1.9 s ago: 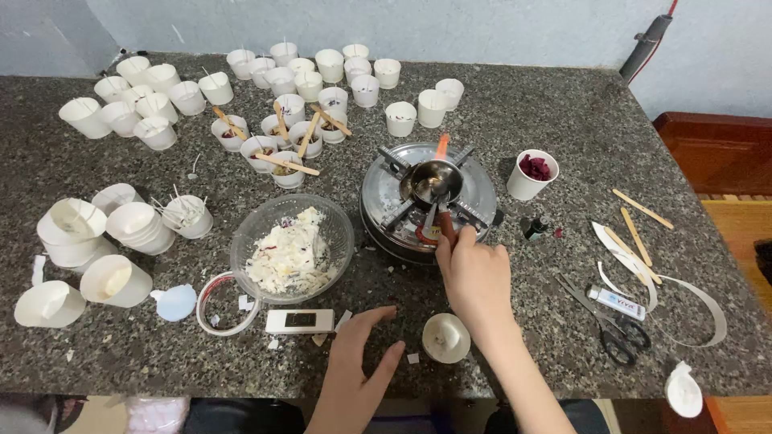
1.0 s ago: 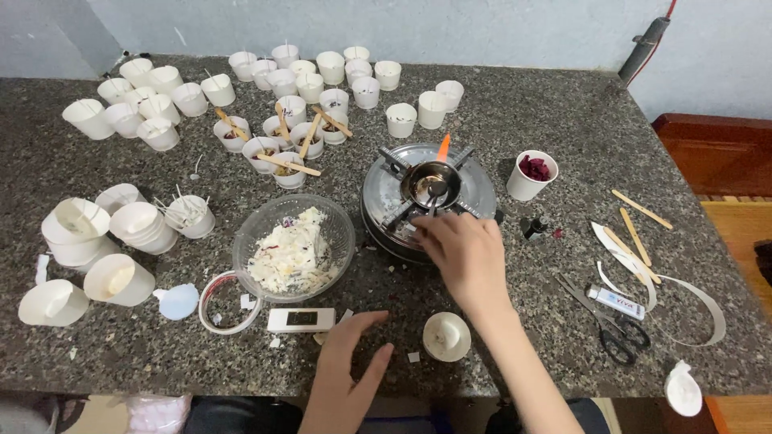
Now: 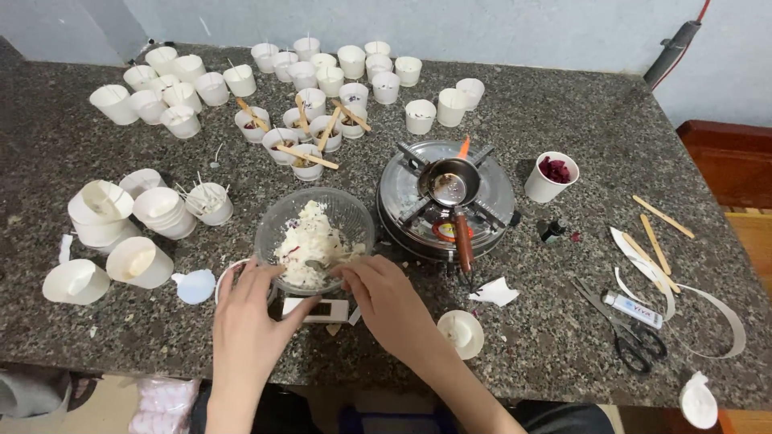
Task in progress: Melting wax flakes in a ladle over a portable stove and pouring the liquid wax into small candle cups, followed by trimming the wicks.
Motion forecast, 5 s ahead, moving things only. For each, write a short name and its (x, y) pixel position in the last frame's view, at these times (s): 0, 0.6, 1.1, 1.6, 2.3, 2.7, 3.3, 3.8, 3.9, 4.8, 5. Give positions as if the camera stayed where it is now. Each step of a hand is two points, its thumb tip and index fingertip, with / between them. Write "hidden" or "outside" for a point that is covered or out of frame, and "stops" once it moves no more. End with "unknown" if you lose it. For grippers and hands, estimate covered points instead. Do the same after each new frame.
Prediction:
small metal spoon: (330, 266) (337, 270) (332, 262) (370, 221) (475, 194) (476, 198) (429, 218) (315, 275) (313, 272) (334, 265) (371, 233)
left hand: (314, 299)/(282, 273) (316, 305)/(293, 274) (321, 306)/(291, 257) (290, 294)/(257, 267) (476, 263)/(460, 255) (458, 266)/(448, 270) (391, 285)/(335, 253) (319, 295)/(280, 267) (319, 292)/(280, 266) (307, 301)/(261, 262) (273, 284)/(272, 284)
right hand: (347, 277)/(333, 271) (362, 259)/(335, 265) (370, 252)/(345, 260) (423, 218)/(398, 219) (501, 207)/(484, 197) (502, 211)/(486, 202) (478, 235)/(458, 224) (341, 285)/(326, 273) (338, 281)/(323, 273) (377, 257)/(353, 263) (430, 235)/(405, 231)

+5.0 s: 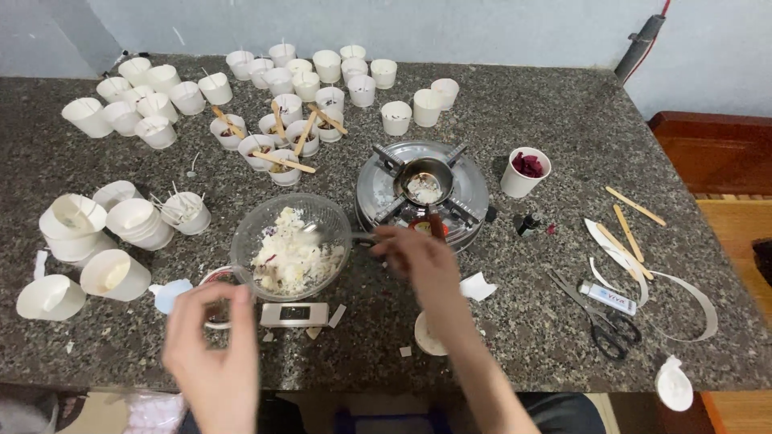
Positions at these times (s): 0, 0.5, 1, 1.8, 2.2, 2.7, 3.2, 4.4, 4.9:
small metal ladle with wooden handle: (427, 189) (428, 191) (430, 187) (430, 171) (426, 178) stops
small metal spoon: (345, 236) (451, 201) (461, 203) (463, 172) (470, 163) (460, 177) (455, 176) (442, 179) (461, 173)
left hand: (242, 292)/(241, 292) (471, 262)/(431, 236) (445, 243)/(423, 230) (419, 206)/(399, 213) (408, 216)/(393, 209) (410, 217)/(394, 218) stops
right hand: (401, 235)/(377, 233) (477, 210)/(458, 200) (486, 214)/(470, 202) (491, 173)/(478, 167) (506, 164)/(482, 161) (501, 169)/(478, 173) (484, 170)/(466, 178) (466, 172)/(453, 180) (489, 156)/(472, 171)

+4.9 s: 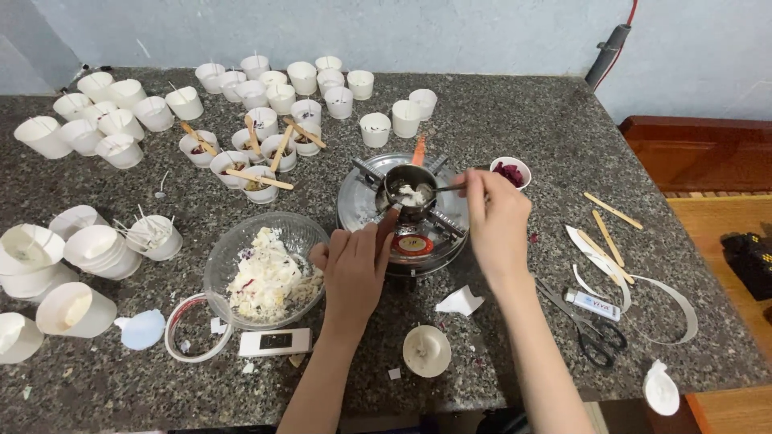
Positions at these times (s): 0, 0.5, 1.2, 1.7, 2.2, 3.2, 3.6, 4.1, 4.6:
small metal spoon: (442, 189) (440, 182) (442, 181) (441, 195) (427, 201) (426, 200) (436, 196) (421, 197) (441, 193)
right hand: (469, 172)/(453, 186) (473, 175)/(452, 178) (481, 175)/(458, 177) (473, 181)/(451, 190) (456, 187)/(439, 197) (453, 185)/(437, 198) (468, 182)/(451, 194) (445, 188)/(431, 196) (473, 177)/(456, 189)

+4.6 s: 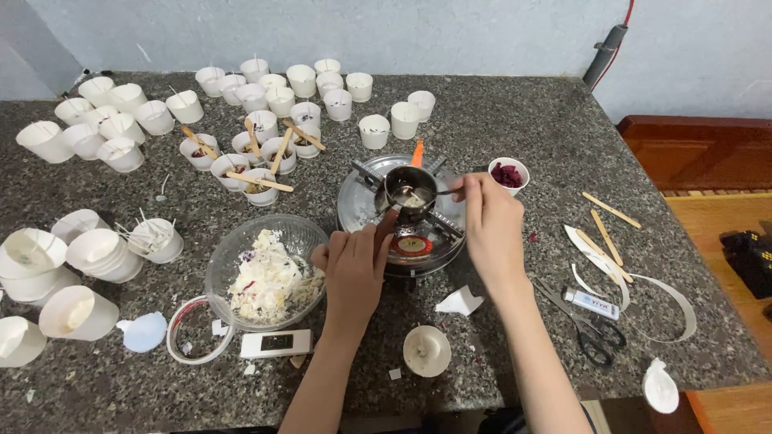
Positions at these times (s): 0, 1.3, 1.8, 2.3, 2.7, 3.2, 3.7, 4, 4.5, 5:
small metal spoon: (439, 194) (424, 202) (427, 202) (431, 199) (435, 196) (433, 191) (420, 202) stops
right hand: (470, 178)/(453, 190) (450, 195)/(433, 202) (450, 197)/(434, 204) (459, 194)/(441, 197) (466, 174)/(445, 193) (459, 189)/(441, 187) (443, 199)/(428, 207) stops

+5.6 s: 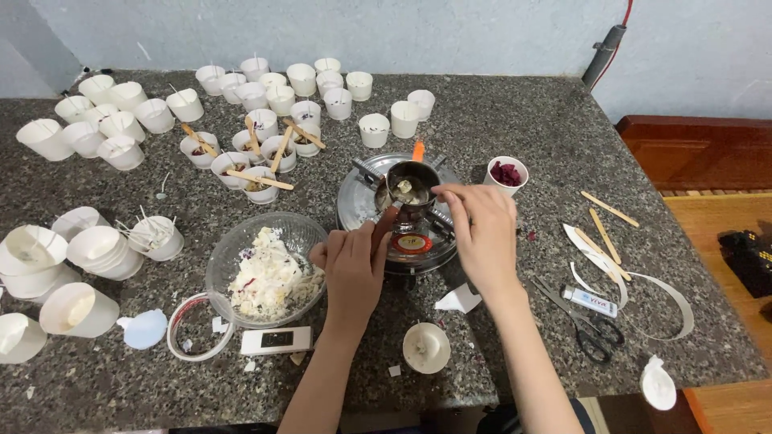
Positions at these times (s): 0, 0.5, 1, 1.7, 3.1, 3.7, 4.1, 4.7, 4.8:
right hand: (451, 195)/(436, 196) (469, 192)/(448, 193) (462, 195)/(442, 199) (469, 179)/(452, 188) (454, 184)/(436, 186) (454, 182)/(437, 184) (467, 181)/(449, 189) (458, 182)/(442, 190) (449, 179)/(434, 182)

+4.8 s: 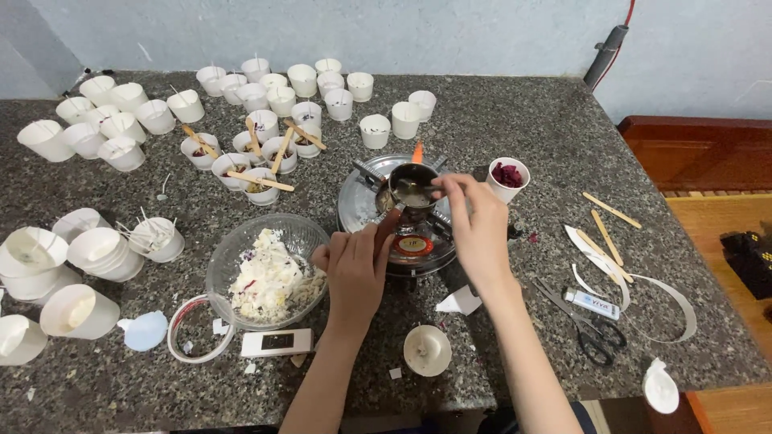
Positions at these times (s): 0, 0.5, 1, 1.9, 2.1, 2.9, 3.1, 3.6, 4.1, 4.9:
small metal spoon: (426, 188) (437, 193) (437, 191) (439, 199) (426, 189) (444, 189) (432, 190) (437, 192) (444, 192) (430, 195)
right hand: (450, 181)/(435, 184) (458, 178)/(438, 189) (462, 177)/(443, 187) (467, 181)/(449, 196) (450, 181)/(433, 189) (471, 173)/(455, 188) (461, 179)/(440, 187) (459, 174)/(441, 187) (469, 169)/(457, 186) (453, 186)/(435, 191)

